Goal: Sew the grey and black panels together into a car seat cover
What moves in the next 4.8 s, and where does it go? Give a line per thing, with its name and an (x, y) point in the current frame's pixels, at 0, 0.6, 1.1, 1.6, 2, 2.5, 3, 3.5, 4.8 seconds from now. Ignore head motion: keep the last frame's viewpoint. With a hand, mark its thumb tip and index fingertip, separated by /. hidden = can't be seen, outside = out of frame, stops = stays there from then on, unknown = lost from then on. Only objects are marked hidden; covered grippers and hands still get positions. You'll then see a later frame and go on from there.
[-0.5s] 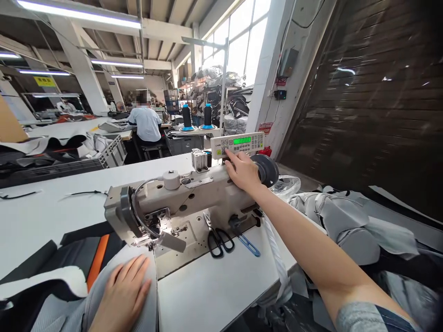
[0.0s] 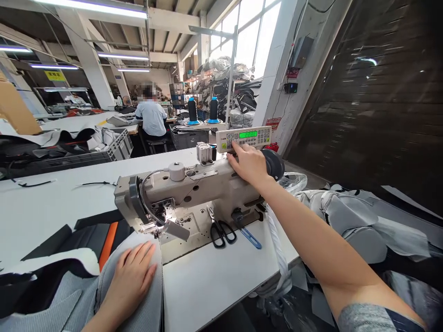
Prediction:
grey and black car seat cover: (107, 281) outside outside outside outside outside outside outside outside
white plastic strip with black edge: (165, 300) (165, 300) (165, 300) (165, 300) (132, 283) (199, 302) outside (175, 320) (180, 316)
left hand: (153, 263)/(156, 247) (153, 265)/(156, 248) (140, 274)/(118, 290) (77, 319)/outside (84, 319)/(75, 331) (116, 301)/(103, 316) (135, 263)/(140, 245) (153, 250)/(152, 239) (153, 254)/(156, 246)
right hand: (229, 155)/(232, 142) (170, 287)/(165, 274) outside/(117, 331) (106, 325)/(106, 300) (136, 288)/(125, 298) (208, 286)/(203, 292) outside (158, 317)/(144, 313) (164, 312)/(148, 311)

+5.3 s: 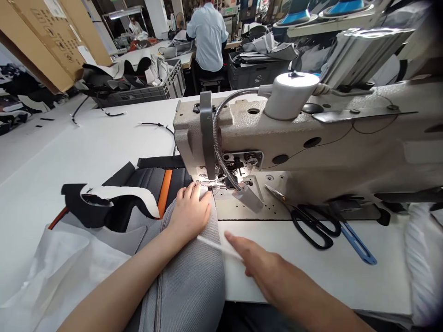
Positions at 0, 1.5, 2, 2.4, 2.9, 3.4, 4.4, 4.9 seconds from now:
grey and black car seat cover: (173, 254) (163, 249) (167, 250) (170, 252) (173, 253) (175, 253) (178, 258) (179, 258)
white plastic strip with black edge: (227, 251) (220, 273) (220, 269) (216, 266) (217, 268) (220, 270) stops
left hand: (208, 202)/(209, 193) outside unknown
right hand: (261, 269)/(223, 238) (210, 267)/(211, 220) (208, 261)/(209, 220) (205, 251)/(209, 218) (211, 248)/(211, 218) (210, 254)/(212, 217) (212, 264)/(215, 227) (212, 266)/(216, 228)

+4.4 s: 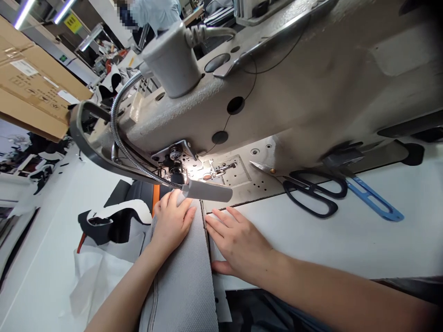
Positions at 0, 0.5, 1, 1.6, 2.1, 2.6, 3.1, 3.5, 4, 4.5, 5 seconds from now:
grey and black car seat cover: (172, 263) (173, 262) (174, 261) (168, 262) (165, 261) (164, 257) (166, 264) (166, 265) (163, 268) (166, 251) (153, 256)
white plastic strip with black edge: (217, 263) (217, 262) (218, 266) (215, 262) (213, 259) (211, 256) (215, 253) hidden hidden hidden hidden
left hand: (192, 207)/(190, 204) (192, 207)/(188, 207) (193, 207)/(191, 204) (194, 205)/(196, 195) (191, 202)/(195, 194) (189, 194)/(195, 196) (191, 220)/(192, 201) (185, 214)/(192, 199) (190, 212)/(194, 197) (188, 199)/(195, 195) (198, 242)/(195, 208)
right hand: (208, 260)/(205, 223) (208, 262)/(206, 224) (209, 259)/(204, 226) (212, 256)/(204, 230) (213, 256)/(209, 247) (209, 261)/(202, 240) (206, 294)/(205, 297) (205, 290)/(204, 299) (209, 309)/(217, 322) (205, 272)/(200, 271) (176, 275)/(192, 294)

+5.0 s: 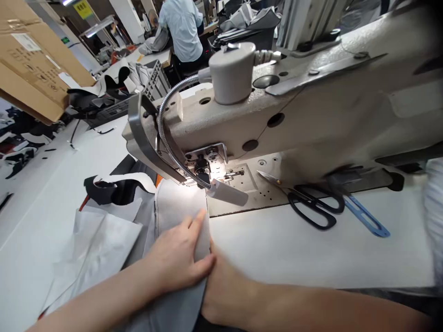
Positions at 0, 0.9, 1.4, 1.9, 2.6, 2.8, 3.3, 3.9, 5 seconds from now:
grey and black car seat cover: (159, 254) (151, 266) (166, 257) (168, 254) (171, 235) (170, 235) (165, 250) (164, 266) (165, 242)
left hand: (206, 243)/(202, 209) (188, 225)/(211, 207) (193, 228)/(200, 201) (196, 236)/(202, 206) (193, 213)/(200, 198) (195, 218)/(202, 199) (184, 247)/(195, 215) (190, 233)/(198, 209) (190, 213)/(199, 202)
right hand: (183, 275)/(196, 296) (175, 300)/(188, 316) (204, 273)/(203, 271) (210, 248)/(205, 247) (210, 223)/(199, 217) (216, 234)/(212, 227) (215, 246)/(204, 234) (215, 242)/(209, 242) (213, 216)/(201, 213)

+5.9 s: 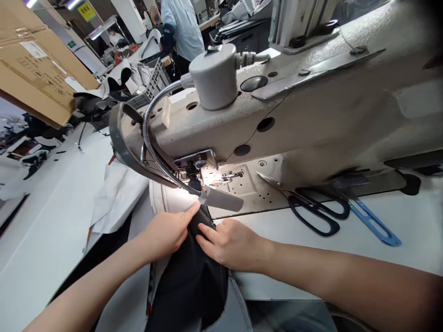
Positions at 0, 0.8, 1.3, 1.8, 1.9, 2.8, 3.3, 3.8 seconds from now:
grey and black car seat cover: (159, 263) (162, 255) (153, 258) (134, 265) (133, 262) (137, 253) (126, 251) (126, 236)
left hand: (182, 224)/(196, 206) (194, 207)/(203, 207) (194, 222)/(196, 206) (161, 212)/(176, 200) (167, 209)/(176, 204) (193, 206)/(197, 208) (185, 202)/(191, 199) (186, 206)/(185, 215)
right hand: (211, 239)/(207, 242) (219, 233)/(202, 232) (215, 241)/(210, 241) (196, 260)/(190, 250) (197, 260)/(189, 246) (203, 230)/(195, 222) (190, 229)/(187, 217) (187, 230)/(182, 215)

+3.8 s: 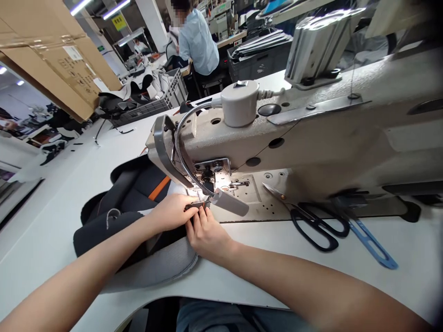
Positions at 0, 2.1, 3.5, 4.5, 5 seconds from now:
left hand: (194, 206)/(192, 214) (190, 203)/(196, 206) (186, 208)/(194, 211) (204, 208)/(208, 214) (199, 207)/(203, 209)
right hand: (192, 229)/(188, 215) (213, 220)/(204, 207) (205, 236)/(201, 230) (213, 228)/(213, 230) (213, 230)/(208, 224)

